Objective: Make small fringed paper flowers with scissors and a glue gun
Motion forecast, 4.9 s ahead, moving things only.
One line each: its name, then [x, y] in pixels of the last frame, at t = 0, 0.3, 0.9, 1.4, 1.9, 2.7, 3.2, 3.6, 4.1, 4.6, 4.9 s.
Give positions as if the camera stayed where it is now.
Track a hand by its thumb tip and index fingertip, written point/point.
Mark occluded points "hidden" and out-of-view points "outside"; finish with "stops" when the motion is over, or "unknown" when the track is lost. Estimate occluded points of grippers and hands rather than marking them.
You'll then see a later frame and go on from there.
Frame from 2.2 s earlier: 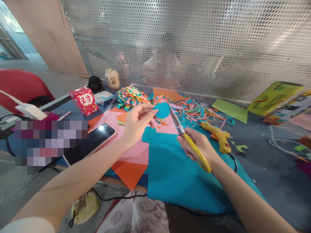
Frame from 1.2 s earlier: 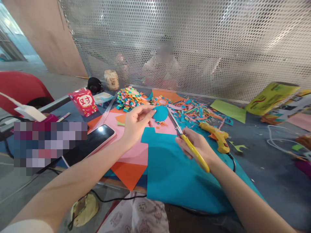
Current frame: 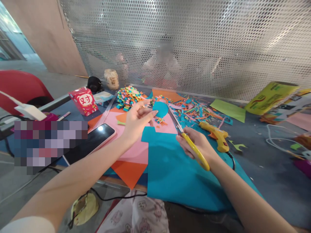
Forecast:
yellow-handled scissors: [186, 137] [186, 137] [186, 137] [186, 137] [186, 137] [186, 139] [186, 137] [187, 137] [187, 138] [188, 134] [194, 129]
small teal paper circle: [160, 110] [162, 112] [163, 112] [162, 113] [162, 115] [160, 116] [162, 115] [162, 114] [161, 114] [160, 116] [161, 137]
left hand: [159, 112]/[151, 102] [163, 115]/[155, 104] [161, 113]/[154, 103] [160, 112]/[152, 100] [159, 112]/[150, 96] [157, 109]/[149, 94] [162, 115]/[152, 101] [162, 114]/[151, 99] [161, 114]/[152, 98] [158, 114]/[154, 103] [161, 133]/[162, 126]
right hand: [171, 136]/[183, 139] [171, 136]/[182, 138] [171, 136]/[182, 139] [171, 136]/[182, 139] [170, 137]/[182, 140] [170, 138]/[183, 141] [171, 137]/[182, 139] [171, 137]/[185, 140] [171, 136]/[184, 139] [173, 133]/[185, 138] [181, 125]/[194, 131]

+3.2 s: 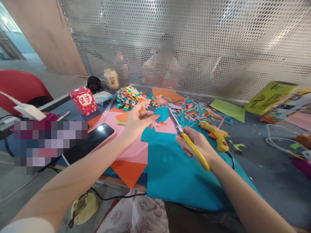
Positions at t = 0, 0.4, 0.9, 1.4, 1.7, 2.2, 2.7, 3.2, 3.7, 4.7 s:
yellow-handled scissors: [186, 137] [187, 137] [187, 137] [188, 134] [194, 128] [170, 131] [172, 129] [172, 127] [169, 134] [182, 125]
small teal paper circle: [161, 115] [161, 114] [161, 114] [160, 116] [161, 137] hidden hidden hidden hidden [158, 142]
left hand: [162, 115]/[152, 100] [161, 114]/[151, 99] [161, 113]/[152, 98] [158, 114]/[153, 103] [161, 133]/[162, 126] [157, 145]/[158, 142] [156, 143]/[160, 142] stops
right hand: [171, 137]/[182, 139] [171, 137]/[184, 140] [171, 136]/[183, 139] [173, 133]/[185, 137] [181, 125]/[194, 131] [166, 131]/[172, 126] [167, 129]/[173, 124] [169, 127]/[173, 122] [164, 134]/[171, 128] [173, 122]/[178, 120]

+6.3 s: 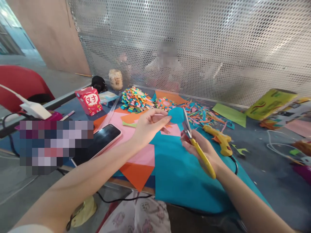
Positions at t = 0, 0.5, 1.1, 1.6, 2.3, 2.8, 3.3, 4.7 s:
small teal paper circle: [176, 116] [176, 118] [177, 122] [177, 118] [176, 117] [174, 115] [174, 116] [170, 116]
left hand: [174, 118]/[166, 116] [177, 123]/[168, 123] [181, 126]/[171, 129] [179, 124]/[170, 125] [175, 120]/[168, 121] [174, 115]/[166, 116] [173, 116]/[167, 117] [165, 113]/[170, 110]
right hand: [179, 143]/[184, 141] [181, 142]/[185, 142] [182, 143]/[187, 142] [183, 143]/[189, 143] [181, 142]/[190, 143] [181, 143]/[191, 145] stops

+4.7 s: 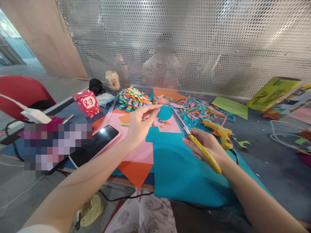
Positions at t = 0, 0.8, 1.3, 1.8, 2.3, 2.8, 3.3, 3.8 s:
left hand: [159, 110]/[164, 107] [167, 113]/[165, 108] [171, 118]/[165, 118] [170, 113]/[163, 113] [170, 114]/[162, 115] [169, 115]/[162, 115] [166, 113]/[161, 111] [163, 112]/[161, 110]

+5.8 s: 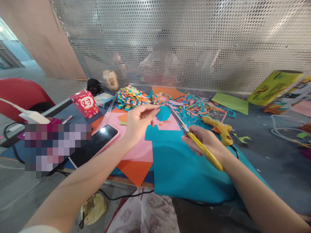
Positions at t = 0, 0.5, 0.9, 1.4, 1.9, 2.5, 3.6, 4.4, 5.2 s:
left hand: [161, 109]/[160, 108] [161, 111]/[161, 109] [163, 110]/[161, 108] [168, 116]/[160, 107] [164, 114]/[161, 107] [163, 114]/[159, 105] [158, 109]/[154, 100] stops

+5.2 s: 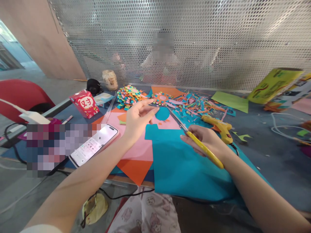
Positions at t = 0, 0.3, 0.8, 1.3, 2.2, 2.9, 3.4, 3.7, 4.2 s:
yellow-handled scissors: [193, 137] [193, 137] [192, 138] [193, 138] [193, 138] [193, 138] [196, 133] [197, 127] [195, 125]
small teal paper circle: [162, 114] [162, 116] [162, 116] [162, 117] [162, 115] [163, 115] [159, 114] [158, 128] hidden
left hand: [159, 108]/[155, 101] [160, 110]/[156, 102] [160, 111]/[156, 102] [161, 111]/[157, 102] [161, 107]/[155, 101] [163, 113]/[156, 104] [159, 109]/[157, 108] [158, 124]/[161, 125] [165, 144]/[158, 137]
right hand: [176, 136]/[190, 140] [176, 137]/[189, 139] [176, 137]/[189, 139] [176, 138]/[188, 139] [176, 136]/[190, 141] [176, 135]/[189, 139] [180, 133]/[197, 138] [184, 123]/[197, 129] [185, 124]/[197, 128]

